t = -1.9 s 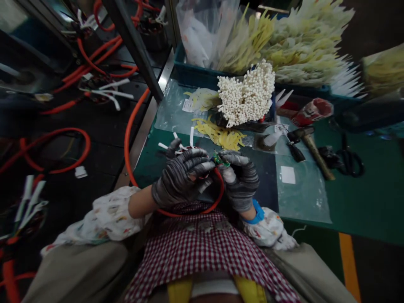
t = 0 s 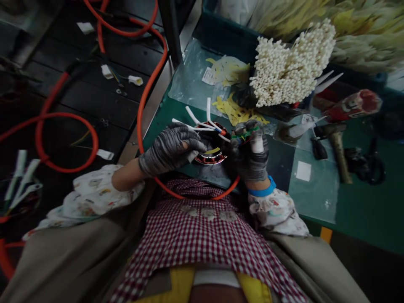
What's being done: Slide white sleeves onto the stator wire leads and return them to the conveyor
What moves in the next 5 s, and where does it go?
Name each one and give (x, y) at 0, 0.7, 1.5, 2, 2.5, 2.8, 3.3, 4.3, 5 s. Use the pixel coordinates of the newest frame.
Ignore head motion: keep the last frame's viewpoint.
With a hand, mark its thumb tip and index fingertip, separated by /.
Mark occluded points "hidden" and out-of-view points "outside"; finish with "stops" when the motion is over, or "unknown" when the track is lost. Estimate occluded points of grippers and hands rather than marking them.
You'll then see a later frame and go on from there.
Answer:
copper-wound stator with white sleeves and orange cable: (210, 144) (209, 144) (211, 143) (211, 145) (217, 159) (217, 163) (217, 166) (220, 165) (223, 163)
small green circuit board: (246, 134) (245, 138) hidden hidden hidden hidden hidden (212, 180) (215, 178)
left hand: (198, 151)/(204, 152) (198, 164)/(206, 157) (193, 162)/(201, 163) unknown
right hand: (231, 141)/(230, 124) (242, 138)/(235, 131) (206, 157)/(204, 155) (206, 158)/(204, 154) (214, 175)/(209, 173) (211, 177)/(206, 172) (211, 181)/(207, 176) (219, 181)/(224, 165) (227, 180)/(243, 153)

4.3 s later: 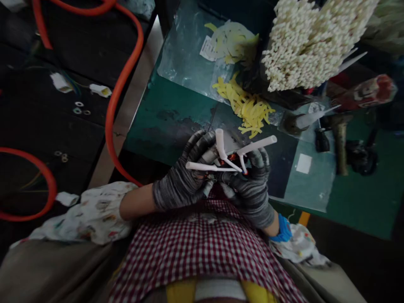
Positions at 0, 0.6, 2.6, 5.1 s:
small white glue bottle: (308, 120) (308, 120) (236, 194) (313, 119)
left hand: (213, 181)/(233, 155) (222, 175)/(235, 146) unknown
right hand: (218, 175)/(225, 158) (227, 175)/(247, 146) (223, 195)/(219, 184) (306, 142)/(342, 126)

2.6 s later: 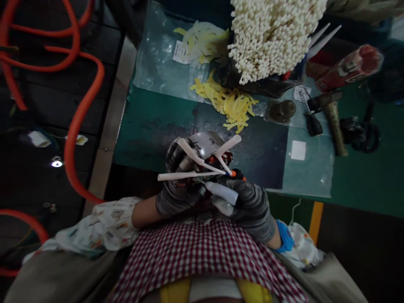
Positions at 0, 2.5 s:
small white glue bottle: (222, 193) (296, 104)
right hand: (212, 195)/(205, 185) (292, 129)/(326, 106)

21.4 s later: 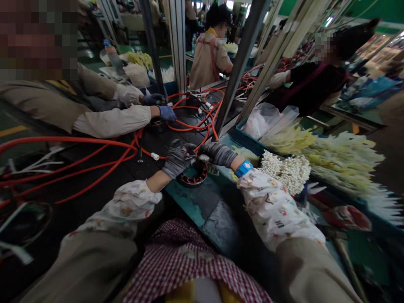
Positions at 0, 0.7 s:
right hand: (197, 158)/(196, 151) (196, 158)/(198, 161)

